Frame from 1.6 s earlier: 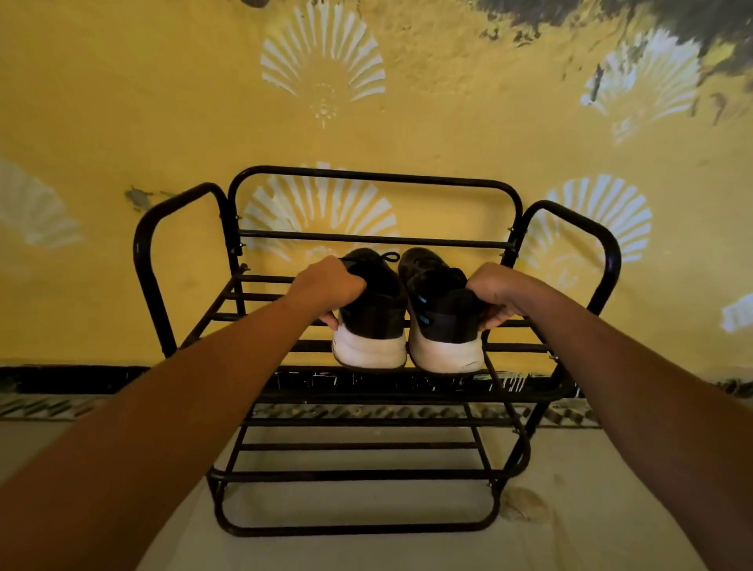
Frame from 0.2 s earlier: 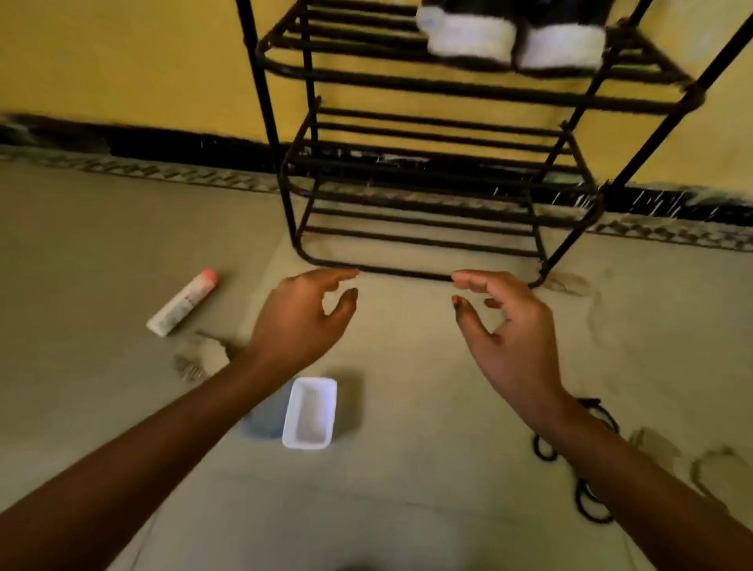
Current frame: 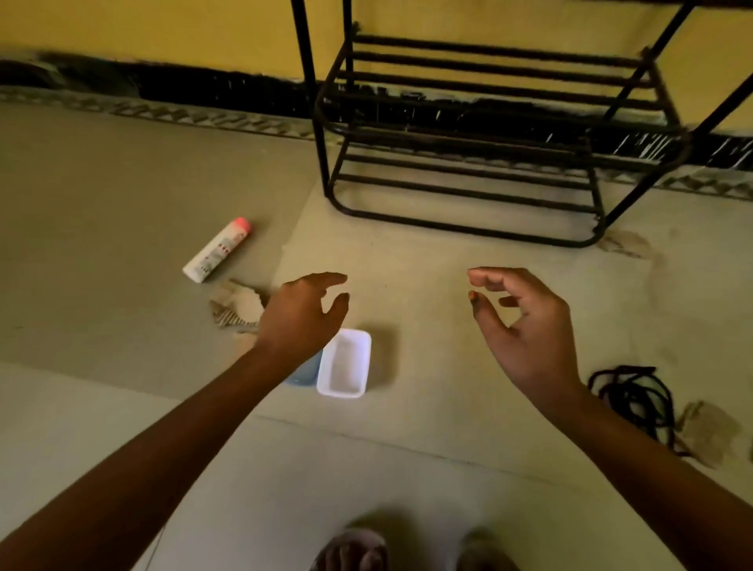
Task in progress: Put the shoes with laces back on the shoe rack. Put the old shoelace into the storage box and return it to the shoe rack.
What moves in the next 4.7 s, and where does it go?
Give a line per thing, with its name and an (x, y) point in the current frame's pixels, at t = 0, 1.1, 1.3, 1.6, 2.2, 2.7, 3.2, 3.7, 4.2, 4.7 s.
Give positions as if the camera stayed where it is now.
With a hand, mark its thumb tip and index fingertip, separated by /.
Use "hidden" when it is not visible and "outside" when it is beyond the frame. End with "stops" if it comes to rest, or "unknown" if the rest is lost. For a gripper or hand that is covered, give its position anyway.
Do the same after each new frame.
small white plastic box: (345, 363) (368, 353) (409, 350) (478, 358) (537, 379) (560, 388) stops
translucent blue lid: (305, 372) (305, 372) (369, 356) (401, 359) (484, 374) (507, 386) stops
black shoelace: (635, 403) (635, 403) (635, 403) (635, 403) (635, 403) (627, 413) (591, 417) (584, 348) (584, 324) (519, 337)
left hand: (347, 293)/(347, 275) (326, 347)/(318, 328) (375, 367)/(349, 322) (405, 402)/(390, 324) (457, 421)/(461, 339) (493, 401)/(487, 335) (510, 396)/(516, 350) (576, 377)/(568, 330) (537, 332)/(546, 339) (494, 304)/(509, 301)
right hand: (474, 296)/(468, 269) (389, 370)/(391, 366) (428, 368)/(431, 361) (491, 374)/(487, 363) (517, 392)/(517, 379) (616, 390)/(658, 386) (606, 381)/(599, 372) (575, 306)/(578, 287) (637, 307)/(641, 286) (535, 374)/(542, 366)

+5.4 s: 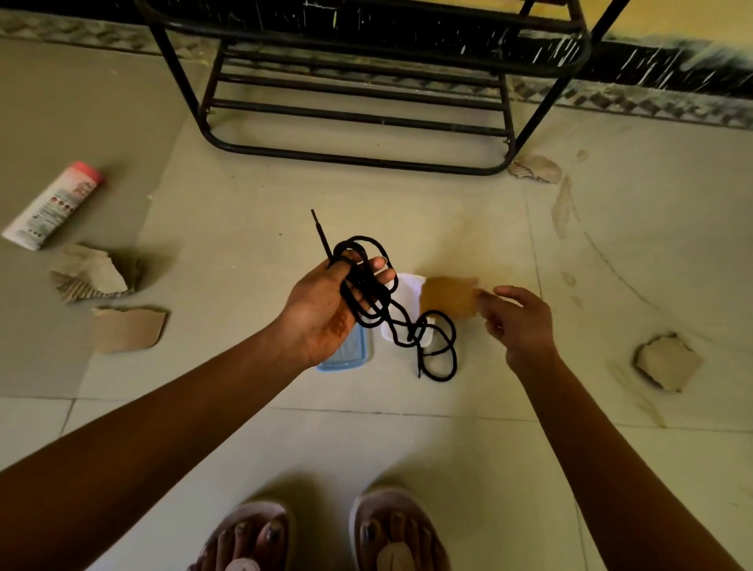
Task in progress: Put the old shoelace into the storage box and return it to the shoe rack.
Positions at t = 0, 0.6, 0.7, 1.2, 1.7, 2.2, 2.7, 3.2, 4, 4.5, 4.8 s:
black shoelace: (376, 294) (391, 284) (395, 279) (427, 302) (397, 314) (398, 315) (399, 332) (407, 334) stops
orange-brown cardboard scrap: (448, 297) (526, 304) stops
left hand: (356, 258)/(365, 255) (370, 247)/(380, 242) (378, 242)/(391, 235) (407, 291)/(415, 275) (389, 292)/(380, 275) (395, 315)/(381, 320) (371, 334)/(381, 336) (359, 351)/(375, 351) (389, 324)/(387, 311) (392, 347)/(389, 352) (404, 335)/(389, 349)
right hand: (475, 295)/(491, 291) (447, 325)/(483, 297) (400, 363)/(433, 311) (449, 301)/(468, 296) (410, 302)/(404, 290) (416, 326)/(409, 320) (407, 343)/(412, 335) (423, 357)/(437, 338) (415, 343)/(414, 334) (421, 359)/(419, 354) (417, 353)/(425, 334)

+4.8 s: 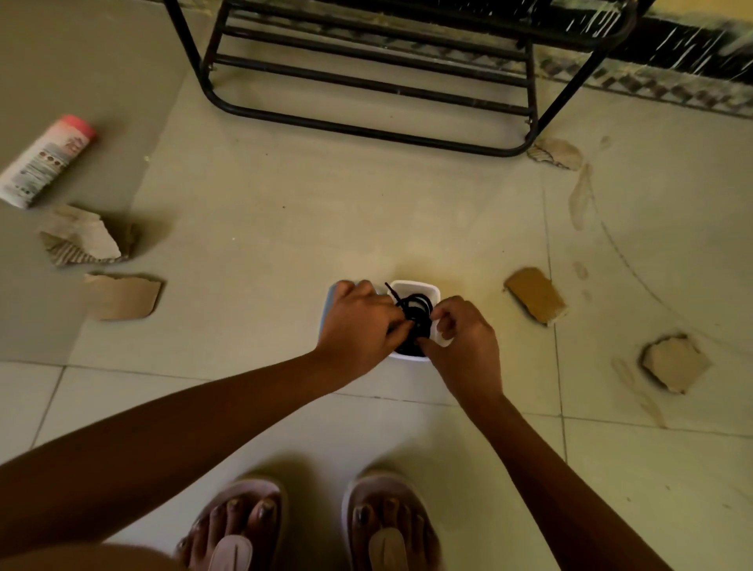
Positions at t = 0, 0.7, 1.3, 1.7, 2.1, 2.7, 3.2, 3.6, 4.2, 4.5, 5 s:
small white plastic box: (413, 320) (413, 320) (413, 320) (413, 320) (413, 320) (408, 323) (385, 336) (384, 352) (387, 336) (385, 337) (387, 323)
translucent blue lid: (329, 308) (367, 318) (350, 317) (426, 329) (416, 329) (408, 321) (386, 335) (385, 351) (387, 334) (385, 336) (387, 321)
black shoelace: (413, 320) (408, 327) (409, 331) (409, 331) (409, 331) (407, 326) (386, 339) (384, 352) (386, 340) (384, 343) (387, 326)
left hand: (408, 320)/(392, 334) (400, 321)/(383, 278) (370, 366)/(350, 257) (440, 384)/(414, 252) (396, 328)/(391, 309) (393, 332)/(378, 320) (374, 289)/(378, 297) (380, 291)/(387, 305) (373, 317)/(380, 321) (371, 326)/(376, 331) (371, 325)/(374, 330)
right hand: (420, 340)/(430, 320) (414, 335)/(411, 321) (466, 307)/(450, 286) (429, 308)/(414, 301) (436, 315)/(438, 310) (424, 309)/(423, 306) (401, 309)/(390, 312) (400, 304)/(387, 316) (393, 327)/(389, 328) (392, 326)/(388, 332) (390, 343)/(385, 329)

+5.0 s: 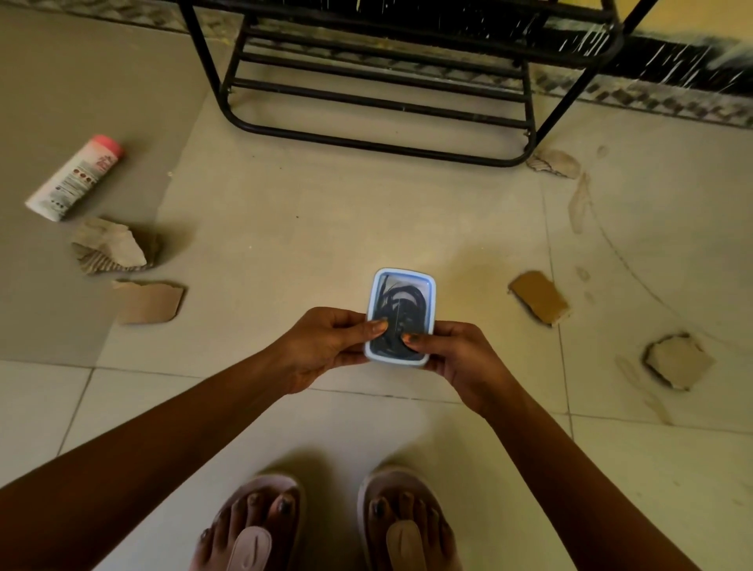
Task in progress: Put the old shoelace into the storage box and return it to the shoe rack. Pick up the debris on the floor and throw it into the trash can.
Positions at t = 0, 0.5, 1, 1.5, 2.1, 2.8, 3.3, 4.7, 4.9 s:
small white plastic box: (400, 318) (406, 304) (471, 159) outside outside stops
translucent blue lid: (400, 317) (406, 302) (466, 165) outside outside outside stops
black shoelace: (400, 321) (405, 305) (471, 160) outside outside stops
crumpled corrugated cardboard scrap: (112, 246) (112, 246) (112, 246) (112, 246) (112, 246) (112, 246) (112, 246) (131, 243) (124, 243)
flat tan cardboard scrap: (148, 301) (148, 301) (148, 301) hidden hidden hidden hidden (130, 294) (139, 244)
left hand: (383, 324)/(386, 329) (392, 326)/(391, 328) (443, 210)/(449, 130) outside outside (506, 2)/outside (365, 73)/(376, 32) (126, 252)/(79, 244) (124, 247)/(92, 242)
right hand: (401, 341)/(396, 328) (405, 328)/(410, 312) (478, 185)/(482, 179) outside outside outside (410, 86)/(412, 42) (145, 300)/(164, 290) (164, 254)/(179, 252)

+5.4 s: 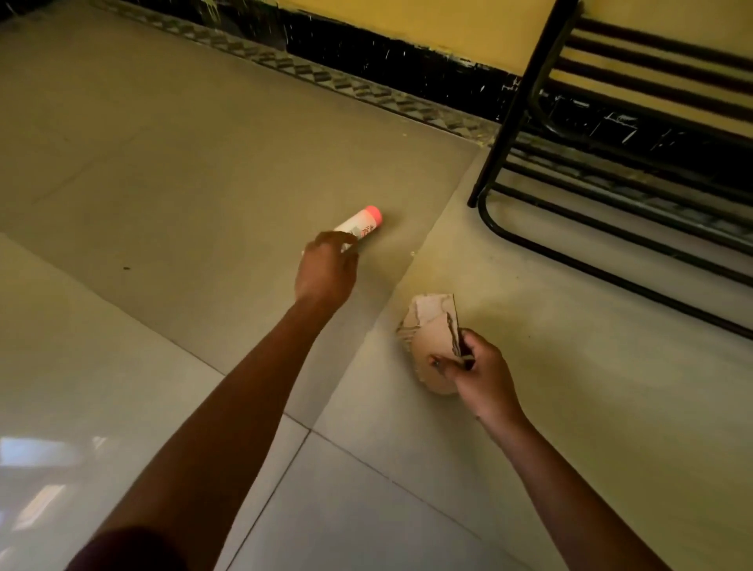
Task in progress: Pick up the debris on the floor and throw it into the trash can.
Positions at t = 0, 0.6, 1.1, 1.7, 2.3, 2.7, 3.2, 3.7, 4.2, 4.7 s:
white bottle with pink cap: (351, 230) (458, 274) (588, 343) outside outside outside outside outside hidden hidden
crumpled corrugated cardboard scrap: (424, 316) (560, 311) (714, 357) outside outside outside outside outside hidden hidden
flat tan cardboard scrap: (434, 352) (533, 358) (663, 414) outside outside outside outside outside hidden hidden
left hand: (351, 252)/(349, 237) (490, 286)/(490, 290) (649, 363)/(649, 365) outside outside outside outside outside unknown
right hand: (429, 353)/(436, 334) (534, 350)/(548, 330) (644, 408)/(686, 397) outside outside outside outside outside unknown

